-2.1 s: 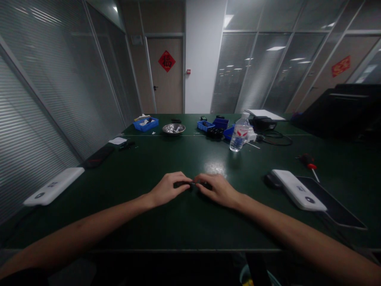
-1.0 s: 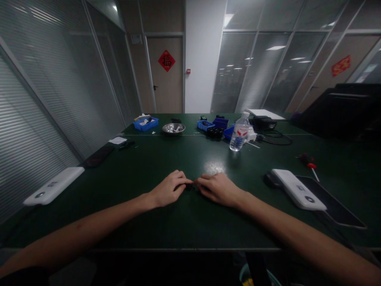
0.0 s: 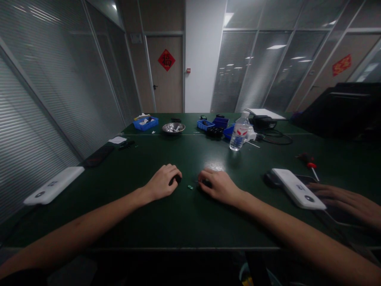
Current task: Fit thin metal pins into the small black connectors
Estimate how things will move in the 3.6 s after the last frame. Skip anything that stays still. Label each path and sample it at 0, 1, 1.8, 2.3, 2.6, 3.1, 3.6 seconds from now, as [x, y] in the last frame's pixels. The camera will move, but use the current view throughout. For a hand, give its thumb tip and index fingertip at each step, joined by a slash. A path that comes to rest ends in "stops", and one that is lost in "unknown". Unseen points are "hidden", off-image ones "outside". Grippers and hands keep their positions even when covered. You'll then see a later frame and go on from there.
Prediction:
small black connector: [177, 180] [190, 191] [124, 155] hidden hidden hidden hidden
left hand: [177, 180]/[182, 180] [187, 194]/[195, 190] [126, 157]/[126, 155] [124, 155]/[127, 154] [124, 156]/[128, 155] [122, 156]/[123, 154] [124, 156]/[125, 157]

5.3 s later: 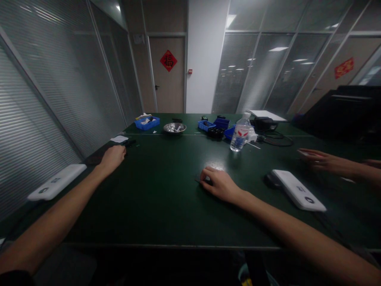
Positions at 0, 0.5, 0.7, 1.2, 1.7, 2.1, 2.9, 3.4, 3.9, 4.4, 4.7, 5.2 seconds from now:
small black connector: hidden [133, 155] [166, 170] [190, 185] [189, 185] [189, 184] [190, 184] [191, 185] [192, 183] [190, 184] [189, 185] [181, 182]
thin metal pin tool with black handle: [203, 180] [203, 181] [202, 181] [203, 182] [202, 184] [201, 185] [200, 184] [199, 184] [200, 183] [201, 183] [200, 185] [200, 190]
left hand: [126, 154]/[126, 156] [134, 157]/[135, 156] [163, 171]/[164, 171] [188, 189]/[189, 186] [188, 188]/[187, 185] [188, 188]/[191, 183] [187, 186]/[192, 181] [189, 189]/[195, 185] [190, 184]/[194, 181] [188, 189]/[197, 182] [187, 190]/[196, 185] [180, 188]/[189, 180]
right hand: [204, 184]/[203, 182] [204, 184]/[203, 181] [203, 184]/[202, 182] [202, 185]/[201, 183] [201, 187]/[200, 185] [200, 187]/[199, 185] [198, 185]/[197, 186] [196, 187]/[195, 188] [196, 184]/[196, 186] [200, 186]/[198, 185] [200, 189]/[198, 189] [199, 193]/[198, 193]

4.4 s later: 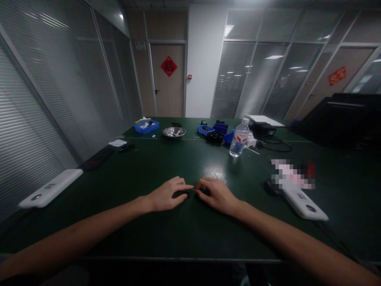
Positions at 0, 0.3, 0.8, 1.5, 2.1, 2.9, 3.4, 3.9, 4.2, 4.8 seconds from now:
small black connector: [189, 191] [188, 192] [180, 189] [180, 190] [179, 187] [187, 192] [161, 169] [122, 160] stops
thin metal pin tool with black handle: [200, 190] [199, 192] [199, 197] [193, 185] [191, 185] [205, 176] stops
left hand: [187, 197]/[196, 189] [186, 198]/[195, 192] [178, 195]/[188, 187] [180, 194]/[184, 191] [179, 189]/[183, 186] [187, 198]/[190, 193] [158, 173]/[163, 169] [123, 163]/[124, 161] [124, 162]/[125, 161] [121, 161]/[123, 158]
right hand: [199, 193]/[198, 192] [199, 197]/[197, 196] [198, 201]/[198, 201] [192, 189]/[190, 184] [192, 190]/[189, 187] [204, 179]/[203, 179] stops

